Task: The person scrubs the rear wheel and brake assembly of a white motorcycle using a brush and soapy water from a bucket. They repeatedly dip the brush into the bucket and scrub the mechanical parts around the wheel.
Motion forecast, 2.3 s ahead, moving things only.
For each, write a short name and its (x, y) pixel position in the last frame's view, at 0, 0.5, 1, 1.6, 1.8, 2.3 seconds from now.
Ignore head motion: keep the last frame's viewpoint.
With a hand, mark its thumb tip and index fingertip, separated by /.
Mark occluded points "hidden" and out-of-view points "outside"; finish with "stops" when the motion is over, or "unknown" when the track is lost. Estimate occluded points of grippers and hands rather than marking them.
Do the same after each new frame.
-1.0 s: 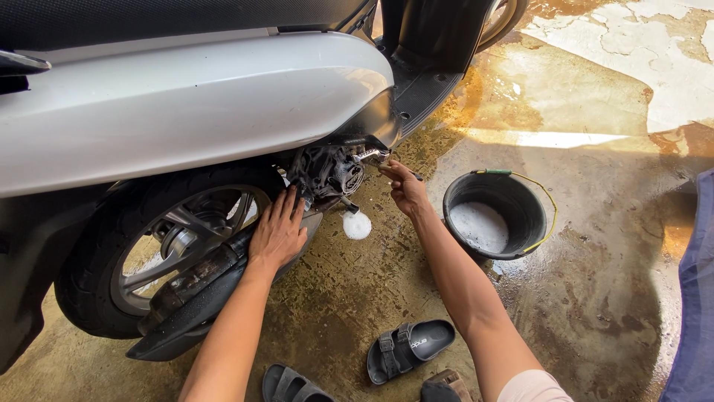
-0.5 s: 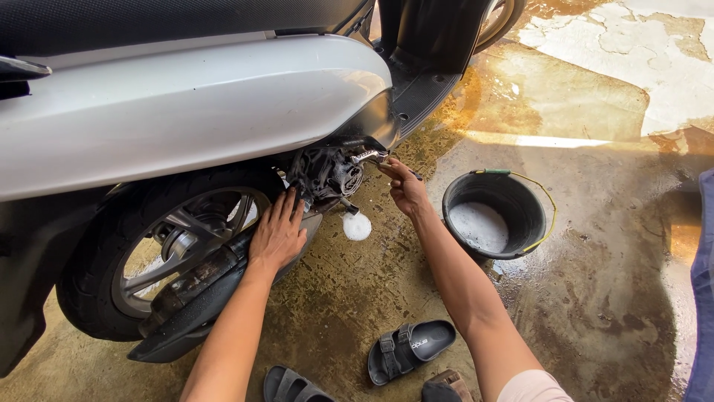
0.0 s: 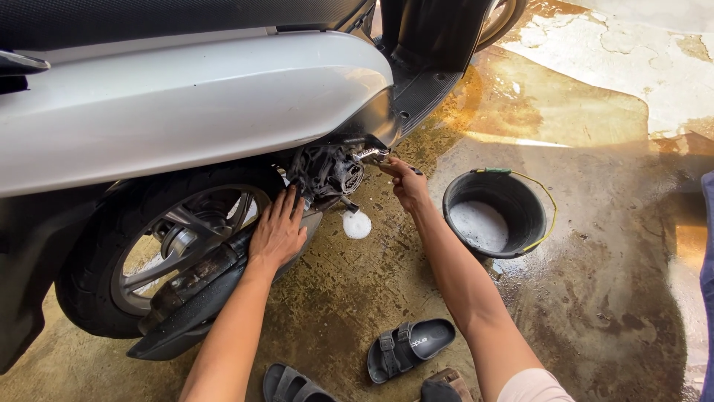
small scrubbing brush: (382, 164) (382, 170) (431, 181) (454, 236) (454, 236) (453, 219)
left hand: (303, 227)/(300, 199) (304, 227)/(301, 197) (352, 235)/(359, 208) (384, 245)/(398, 222) (385, 253)/(399, 230) (390, 245)/(402, 222)
right hand: (394, 164)/(394, 158) (397, 169)/(397, 163) (438, 180)/(439, 176) (458, 231)/(456, 230) (456, 233)/(454, 234) (458, 214)/(455, 216)

